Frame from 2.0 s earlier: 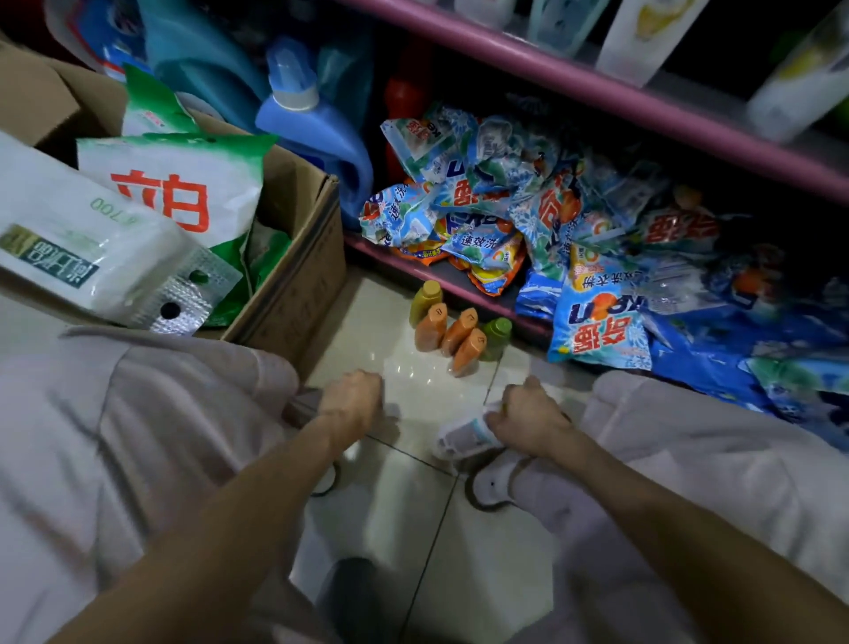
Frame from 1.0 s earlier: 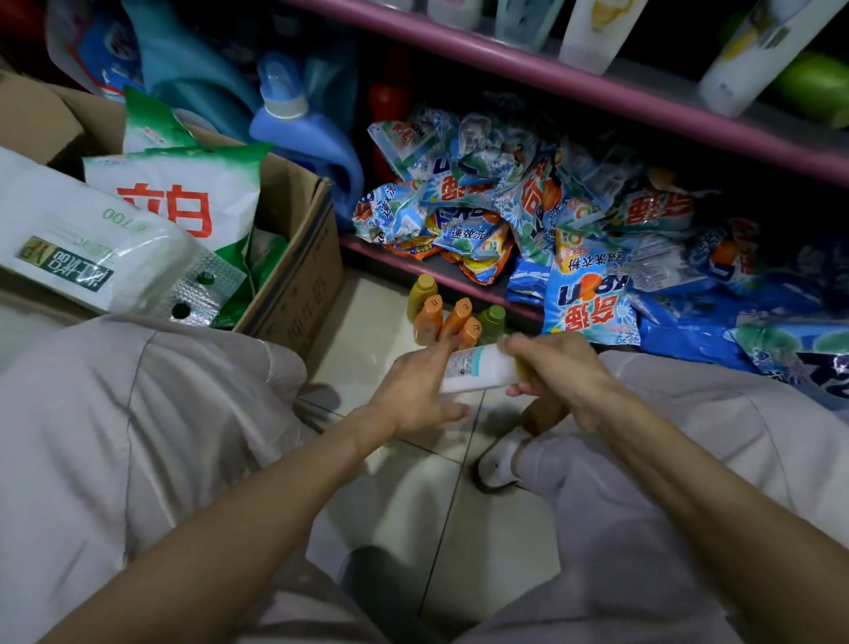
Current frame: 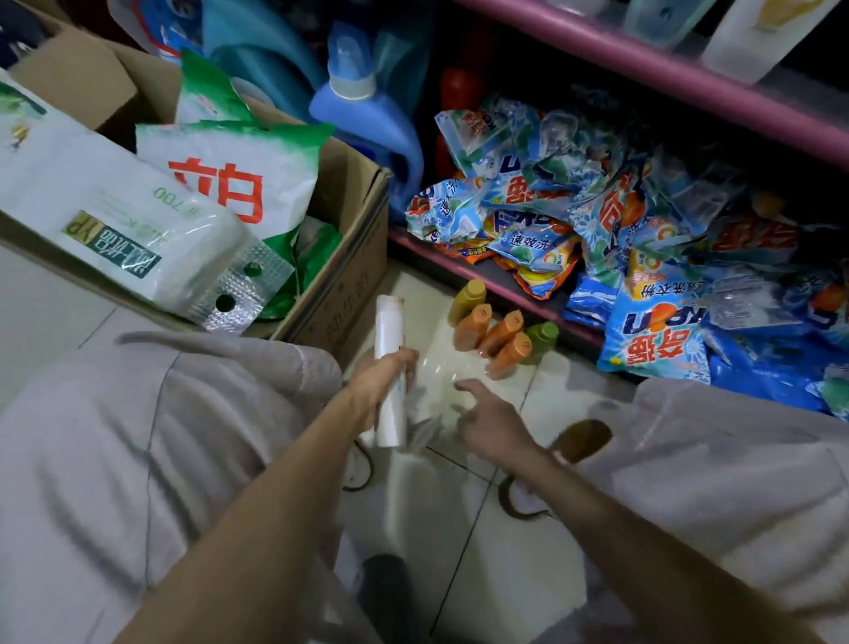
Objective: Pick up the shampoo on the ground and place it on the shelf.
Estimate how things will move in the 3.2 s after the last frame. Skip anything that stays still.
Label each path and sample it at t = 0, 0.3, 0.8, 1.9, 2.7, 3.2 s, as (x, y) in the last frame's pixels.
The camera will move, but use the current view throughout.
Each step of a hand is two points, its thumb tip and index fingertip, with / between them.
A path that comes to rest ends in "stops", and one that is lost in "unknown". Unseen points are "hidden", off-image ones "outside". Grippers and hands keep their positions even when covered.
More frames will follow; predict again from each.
white Pantene bottle with gold cap: (390, 372) (388, 378) (463, 346) (669, 200) outside outside
white conditioner tube: (422, 433) (422, 417) (557, 362) outside outside outside
left hand: (417, 357)/(407, 361) (410, 355)/(407, 368) (497, 315)/(489, 332) (795, 196)/(726, 184) outside outside
right hand: (460, 415)/(454, 385) (433, 426)/(418, 414) (593, 352)/(583, 378) outside outside outside

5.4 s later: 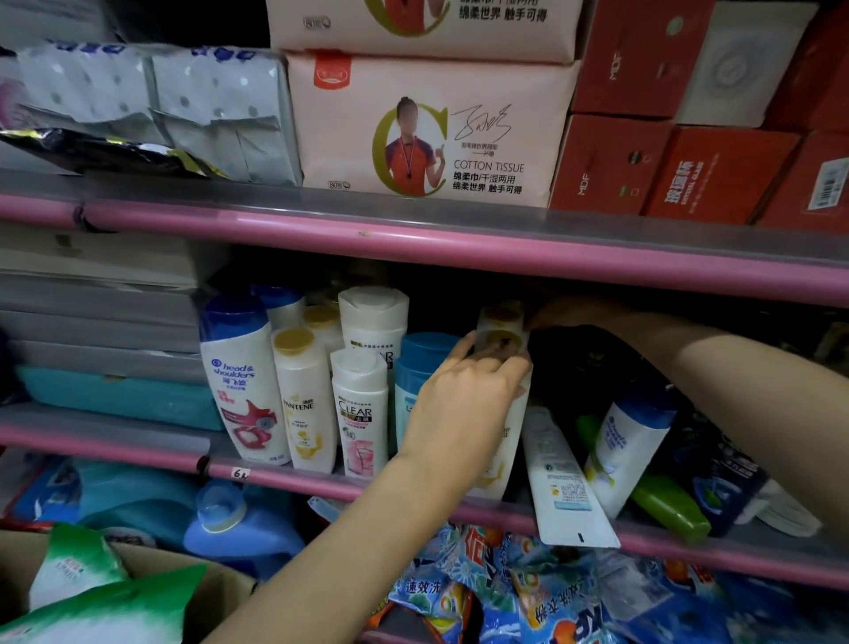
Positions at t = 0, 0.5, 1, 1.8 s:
white conditioner tube: (562, 479) (562, 479) (562, 479) (558, 461)
left hand: (507, 386)/(506, 376) (506, 383)/(508, 369) (517, 401)/(529, 364) (540, 611)/(515, 545)

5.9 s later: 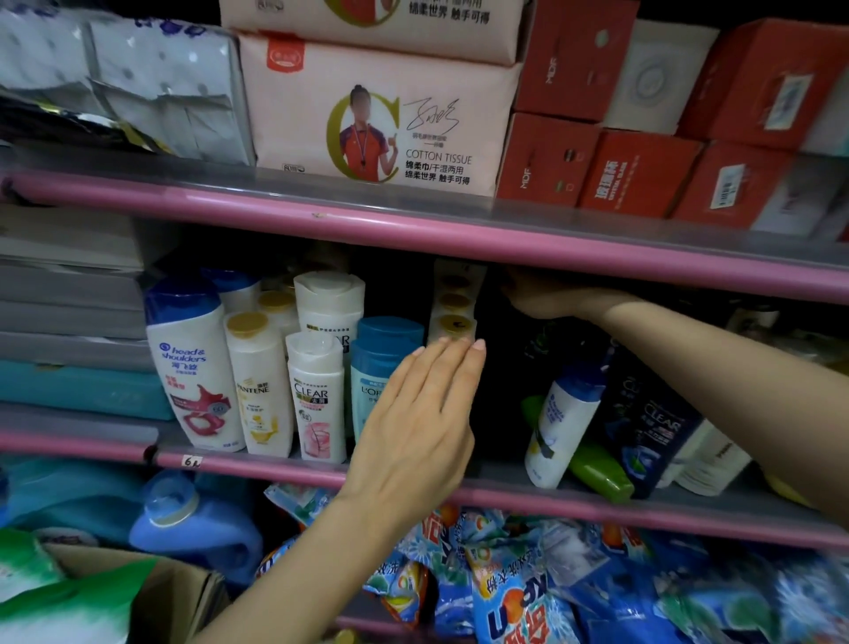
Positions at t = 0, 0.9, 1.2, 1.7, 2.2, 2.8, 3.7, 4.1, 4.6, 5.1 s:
small white Head & Shoulders bottle with blue cap: (562, 426) (532, 438) (507, 431) (506, 437) stops
green shampoo bottle: (593, 463) (593, 463) (593, 463) (591, 459) (562, 442) (588, 433) (577, 429) (571, 421) (554, 426) (555, 426)
left hand: (447, 415)/(467, 346) (514, 423)/(514, 395) (493, 370)/(494, 321) (540, 367)/(540, 335) (518, 386)/(535, 357) (515, 399)/(529, 355) (603, 508)/(538, 450) (577, 425)/(586, 396) (530, 382)/(550, 346) (553, 400)/(554, 354)
right hand: (510, 285)/(503, 278) (534, 386)/(531, 362) (511, 386)/(508, 353) (564, 440)/(566, 389) (566, 487)/(577, 441) (604, 384)/(613, 373) (558, 388)/(592, 374) (556, 466)/(557, 437) (546, 477)/(541, 445) (562, 487)/(559, 447)

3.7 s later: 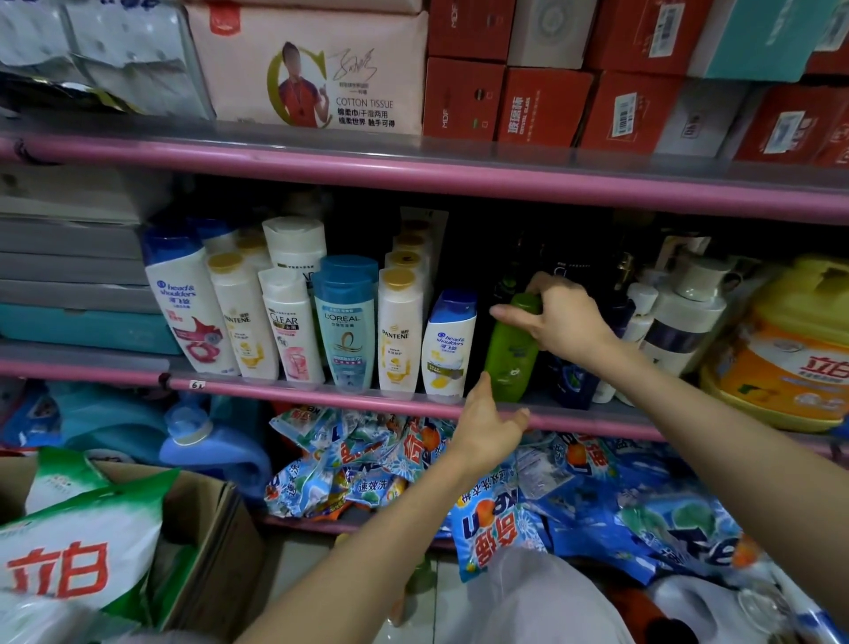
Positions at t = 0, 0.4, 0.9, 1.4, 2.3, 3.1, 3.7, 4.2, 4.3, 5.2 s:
green shampoo bottle: (513, 347) (518, 345) (504, 350) (504, 349) (503, 366) stops
orange shampoo bottle: (394, 596) (394, 596) (394, 596) (394, 596) (394, 596) (397, 597) (384, 582) (397, 589) (403, 586) (412, 600)
orange shampoo bottle: (353, 584) (353, 584) (353, 584) (353, 584) hidden (352, 566) (318, 598) outside outside outside
left hand: (530, 409)/(485, 368) (494, 332)/(506, 310) (464, 304)/(485, 273) (480, 315)/(485, 278) (343, 582)/(341, 578) (351, 581)/(363, 558) (318, 569)/(309, 552) (369, 544)/(380, 553) (378, 569)/(397, 570) outside
right hand: (492, 309)/(529, 299) (501, 382)/(507, 360) (493, 391)/(493, 367) (505, 398)/(509, 368) (378, 589)/(389, 591) (388, 591)/(405, 585) (394, 551)/(399, 543) (425, 491)/(408, 479) (424, 483)/(415, 472) (381, 496)/(405, 445)

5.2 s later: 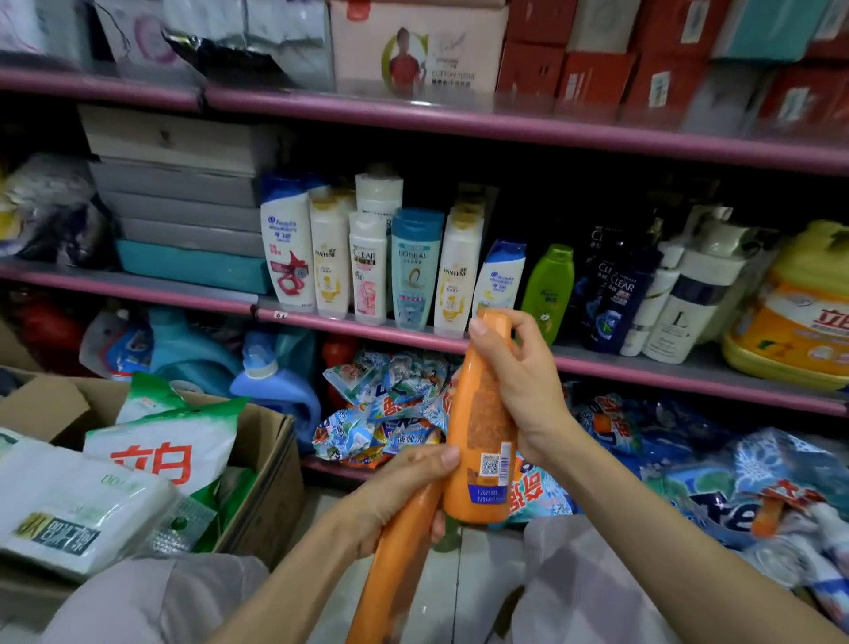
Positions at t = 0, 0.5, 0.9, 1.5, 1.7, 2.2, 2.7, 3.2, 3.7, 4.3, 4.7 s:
green shampoo bottle: (548, 292) (548, 292) (548, 292) (551, 284) (558, 271) (555, 278) (557, 273) (561, 263) (564, 255) (565, 245) (569, 236)
orange shampoo bottle: (482, 418) (526, 321) (547, 265) (652, 133) (604, 183) (565, 234) (549, 255) stops
orange shampoo bottle: (398, 558) (429, 513) (458, 482) (476, 373) (468, 359) (452, 331) stops
left hand: (471, 458)/(490, 474) (566, 383)/(514, 365) (581, 327)/(531, 310) (561, 276)/(543, 235) (573, 281)/(571, 210) (552, 285)/(557, 226) stops
right hand: (468, 327)/(477, 316) (522, 195)/(501, 225) (548, 141)/(534, 166) (638, 148)/(664, 101) (596, 207)/(604, 160) (558, 225)/(565, 197) (556, 256)/(539, 241) (557, 263)/(541, 244) (558, 263)/(537, 246) (560, 266)/(537, 249) (564, 268)/(541, 250)

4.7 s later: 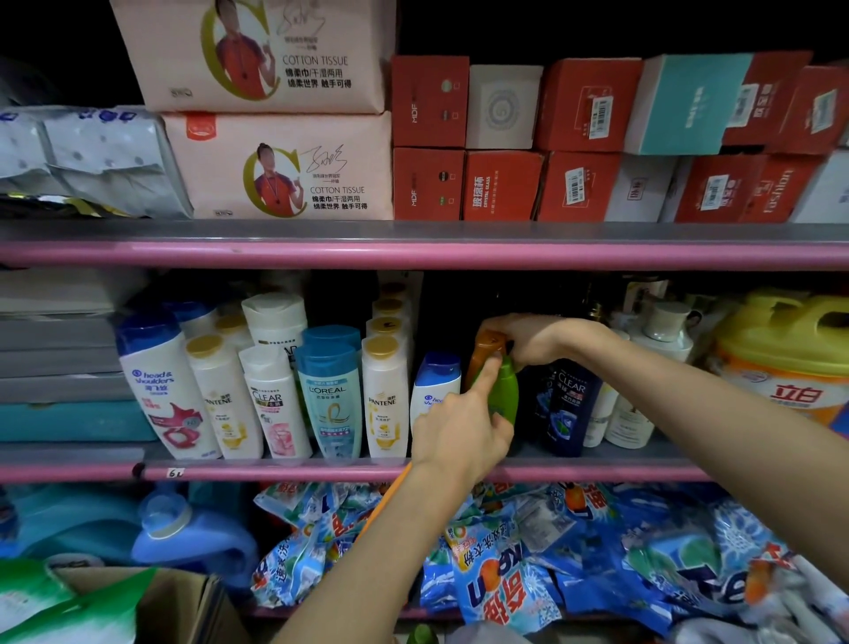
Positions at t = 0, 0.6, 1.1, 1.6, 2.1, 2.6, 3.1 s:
green shampoo bottle: (504, 394) (519, 468) stops
orange shampoo bottle: (386, 499) (463, 458) (472, 445) (467, 470) (480, 480) (496, 482) (569, 391)
left hand: (494, 408)/(493, 339) (467, 302)/(480, 313) (436, 306)/(473, 322) (422, 337)/(459, 353) (440, 351)/(465, 352) (433, 347)/(440, 378) (479, 356)/(487, 352)
right hand: (507, 369)/(478, 347) (491, 365)/(475, 336) (447, 485)/(442, 423) (440, 512)/(439, 433) (455, 521)/(451, 443) (466, 508)/(466, 449) (557, 339)/(545, 367)

